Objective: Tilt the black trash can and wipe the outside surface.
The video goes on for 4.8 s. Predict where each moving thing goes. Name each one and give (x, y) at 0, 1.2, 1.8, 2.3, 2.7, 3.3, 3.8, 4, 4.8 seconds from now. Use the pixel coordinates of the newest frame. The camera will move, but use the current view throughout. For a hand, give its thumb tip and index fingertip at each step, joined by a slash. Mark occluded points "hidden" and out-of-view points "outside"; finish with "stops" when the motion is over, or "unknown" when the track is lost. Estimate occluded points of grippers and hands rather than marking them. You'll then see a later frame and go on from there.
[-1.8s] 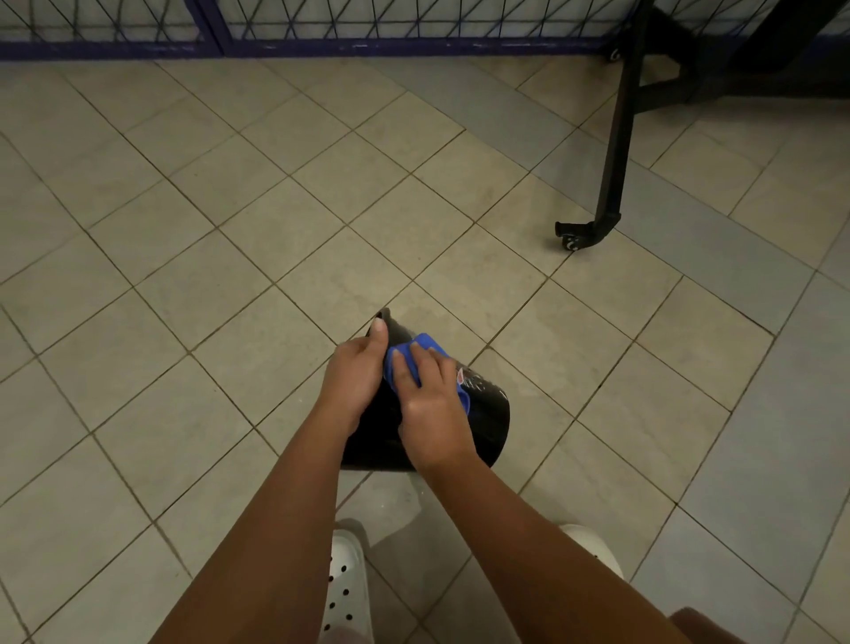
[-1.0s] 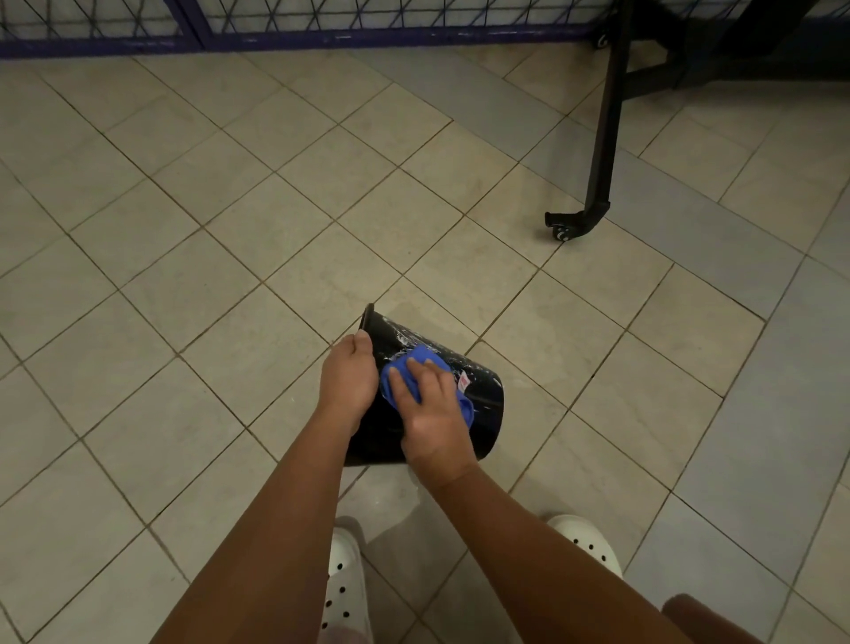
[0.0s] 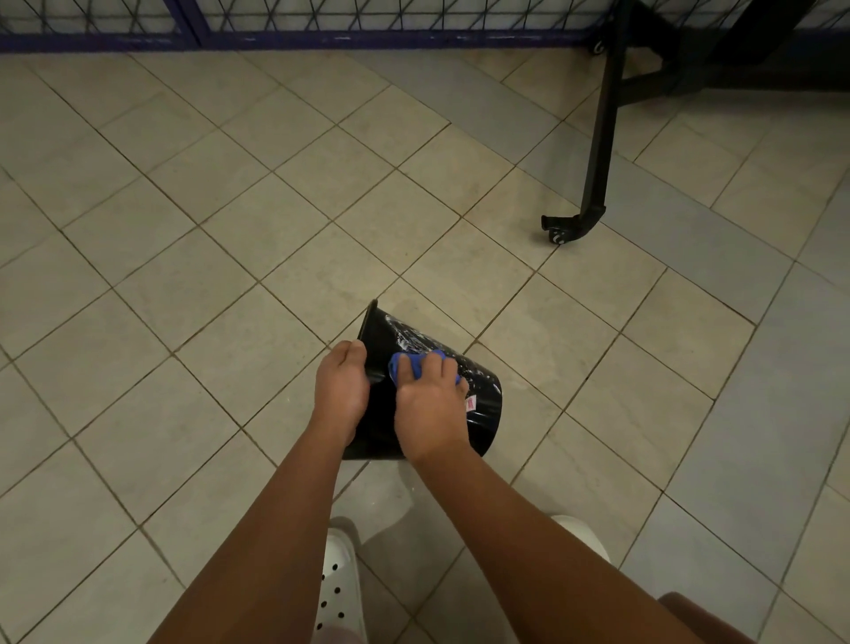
black plastic trash can: (414, 393) (411, 391) (408, 393) (408, 393) (408, 393) (409, 382) (404, 379) (407, 377) (415, 374)
blue cleaning cloth: (424, 372) (427, 383) (413, 367) (416, 372) (410, 363) (439, 379) (448, 378) (468, 387) (484, 391)
left hand: (359, 348)/(376, 360) (352, 334)/(377, 361) (351, 342)/(375, 359) (351, 344)/(372, 360) (351, 344)/(373, 358) (353, 323)/(379, 351) (357, 318)/(369, 356) (357, 319)/(370, 361) (370, 317)/(376, 362)
right hand: (408, 397)/(409, 349) (412, 429)/(403, 380) (399, 397)/(389, 345) (398, 407)/(393, 356) (391, 390)/(388, 346) (421, 424)/(422, 372) (436, 405)/(436, 358) (461, 419)/(463, 372) (479, 420)/(484, 373)

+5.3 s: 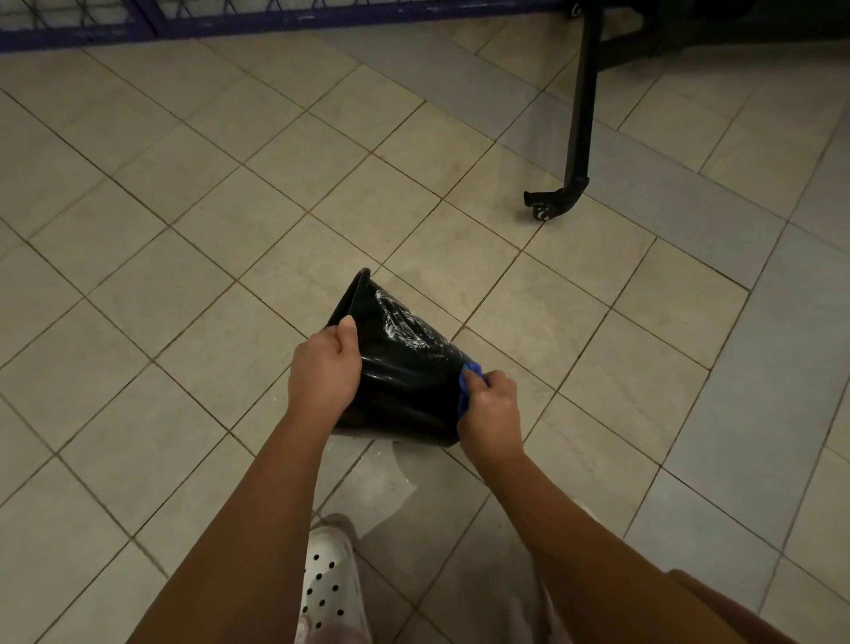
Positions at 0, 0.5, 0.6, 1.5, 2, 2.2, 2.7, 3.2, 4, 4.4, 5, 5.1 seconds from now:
black plastic trash can: (396, 368) (393, 374) (391, 374) (380, 378) (385, 377) (384, 383) (387, 386) stops
blue cleaning cloth: (471, 381) (465, 381) (463, 374) (446, 369) (451, 369) (447, 385) (444, 385) (443, 375) (441, 378) (444, 371) (424, 370) (419, 359)
left hand: (343, 311)/(351, 360) (342, 315)/(349, 363) (339, 317)/(349, 364) (321, 323)/(334, 362) (327, 320)/(339, 362) (324, 325)/(338, 363) (329, 326)/(336, 370) (328, 325)/(336, 368) (324, 329)/(337, 370) (328, 327)/(338, 369) stops
right hand: (466, 405)/(467, 364) (461, 401)/(463, 364) (464, 394)/(460, 354) (451, 390)/(440, 352) (458, 396)/(448, 351) (447, 431)/(434, 384) (441, 431)/(432, 381) (443, 421)/(430, 374) (434, 424)/(426, 375) (441, 409)/(437, 360) (421, 412)/(410, 367) (420, 392)/(408, 346)

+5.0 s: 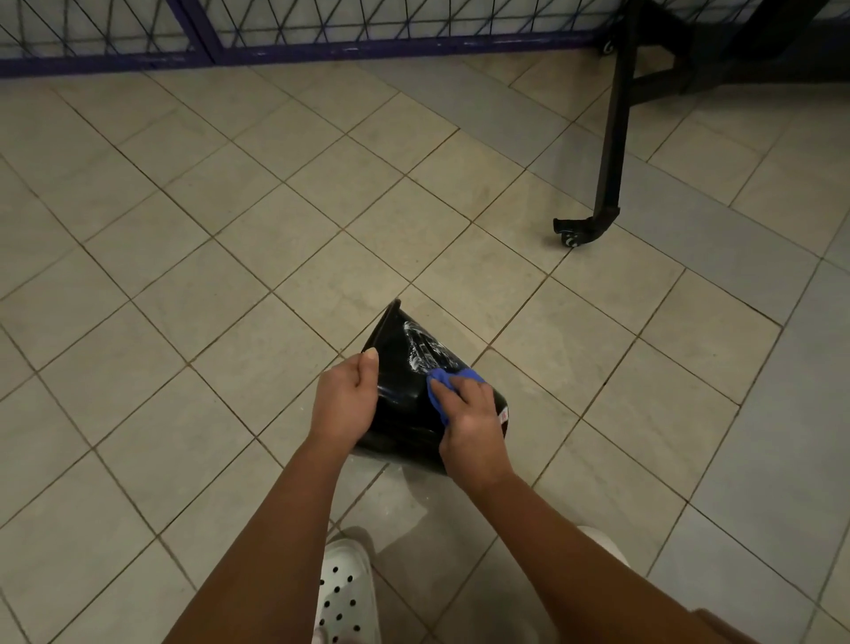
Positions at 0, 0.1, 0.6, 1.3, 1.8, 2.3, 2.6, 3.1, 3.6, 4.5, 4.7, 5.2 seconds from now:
black plastic trash can: (424, 396) (422, 397) (424, 396) (425, 393) (425, 394) (428, 393) (428, 396) (429, 403) (429, 407) (427, 394) (416, 427) (413, 394)
blue cleaning cloth: (453, 389) (448, 378) (450, 367) (457, 393) (448, 387) (445, 382) (449, 359) (446, 358) (437, 357) (425, 347) (419, 386) (410, 391)
left hand: (369, 343)/(378, 377) (367, 343)/(376, 379) (372, 345)/(381, 383) (367, 344)/(377, 383) (373, 345)/(381, 383) (375, 342)/(387, 378) (376, 343)/(388, 379) (376, 344)/(387, 382) (374, 348)/(390, 378) (380, 356)/(401, 370) (380, 358)/(404, 365) (368, 327)/(404, 353)
right hand: (448, 430)/(440, 385) (448, 411)/(439, 364) (448, 398)/(446, 349) (443, 439)/(442, 387) (437, 433)/(434, 380) (431, 430)/(430, 375) (447, 388)/(446, 340) (441, 388)/(442, 341) (435, 391)/(433, 342) (427, 387)/(416, 338) (415, 417)/(402, 376) (397, 420)/(381, 388)

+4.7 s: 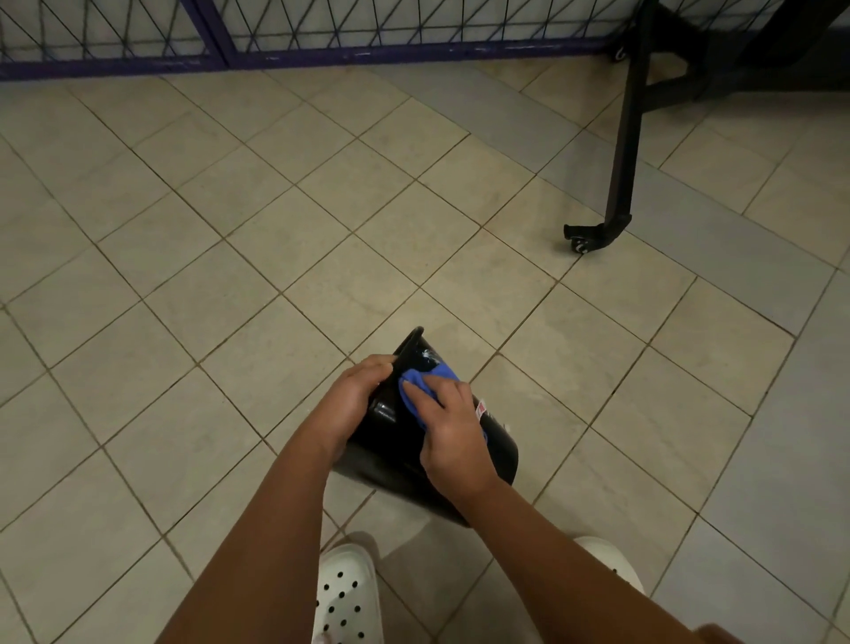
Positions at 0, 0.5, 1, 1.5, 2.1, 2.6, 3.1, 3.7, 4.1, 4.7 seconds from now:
black plastic trash can: (425, 433) (423, 399) (427, 402) (430, 402) (422, 393) (422, 395) (423, 393) (424, 392) (429, 391) (419, 394)
blue cleaning cloth: (429, 392) (420, 397) (430, 360) (439, 365) (428, 366) (443, 361) (448, 357) (478, 379) (501, 387) (474, 381)
left hand: (390, 362)/(415, 370) (379, 332)/(414, 357) (361, 326)/(410, 347) (368, 331)/(408, 352) (377, 332)/(407, 349) (374, 333)/(395, 346) (375, 333)/(399, 347) (373, 331)/(391, 344) (382, 334)/(402, 363) (373, 336)/(394, 353)
right hand: (424, 423)/(411, 381) (407, 425)/(391, 392) (424, 400)/(412, 349) (426, 400)/(421, 351) (422, 409)/(411, 357) (440, 396)/(433, 344) (440, 388)/(439, 334) (457, 413)/(467, 355) (488, 417)/(501, 364) (476, 406)/(473, 358)

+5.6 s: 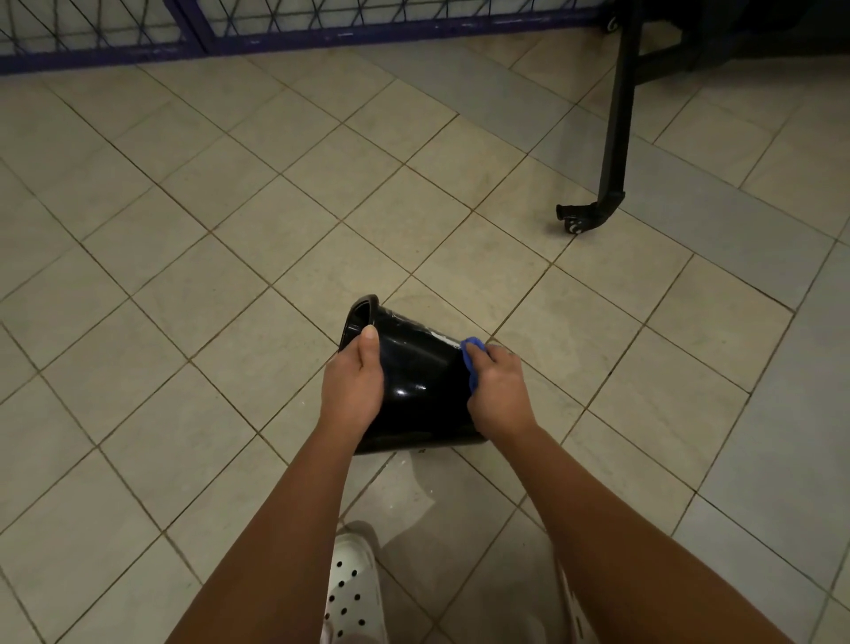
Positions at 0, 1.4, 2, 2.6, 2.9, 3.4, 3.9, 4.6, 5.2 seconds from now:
black plastic trash can: (413, 380) (418, 380) (412, 390) (410, 401) stops
blue cleaning cloth: (475, 360) (493, 375) (500, 394) (493, 415) (484, 397) (476, 383) (461, 377) (486, 388) (477, 401)
left hand: (366, 324)/(389, 348) (370, 326)/(390, 354) (371, 330)/(388, 343) (348, 325)/(373, 344) (351, 314)/(374, 349) (352, 317)/(375, 357) (343, 322)/(365, 359) stops
right hand: (478, 385)/(474, 337) (489, 388)/(493, 349) (496, 385)/(496, 353) (496, 424)/(493, 379) (481, 431)/(473, 385) (476, 428)/(467, 379) (462, 406)/(453, 357) (482, 417)/(484, 372) (471, 450)/(465, 396)

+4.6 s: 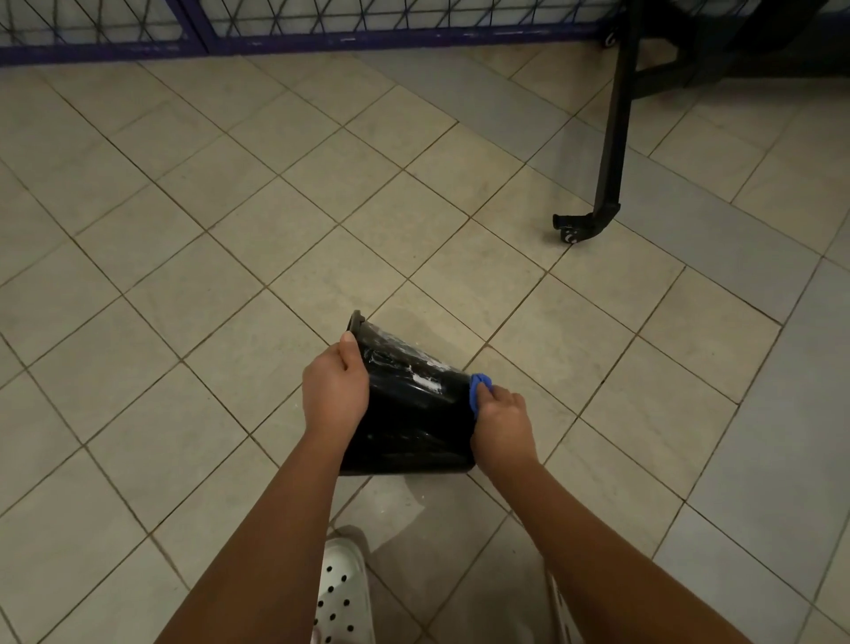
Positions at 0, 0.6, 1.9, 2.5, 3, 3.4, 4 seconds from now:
blue cleaning cloth: (481, 394) (472, 407) (463, 395) (445, 406) (438, 407) (440, 406) (417, 398)
left hand: (340, 329)/(361, 370) (338, 330)/(362, 367) (351, 331)/(368, 375) (348, 333)/(369, 368) (348, 334)/(368, 369) (349, 336)/(372, 366) (354, 341)/(378, 372)
right hand: (475, 423)/(479, 379) (464, 456)/(460, 402) (456, 429)/(457, 373) (431, 465)/(424, 394) (427, 452)/(410, 389) (426, 446)/(414, 384) (405, 438)/(386, 379)

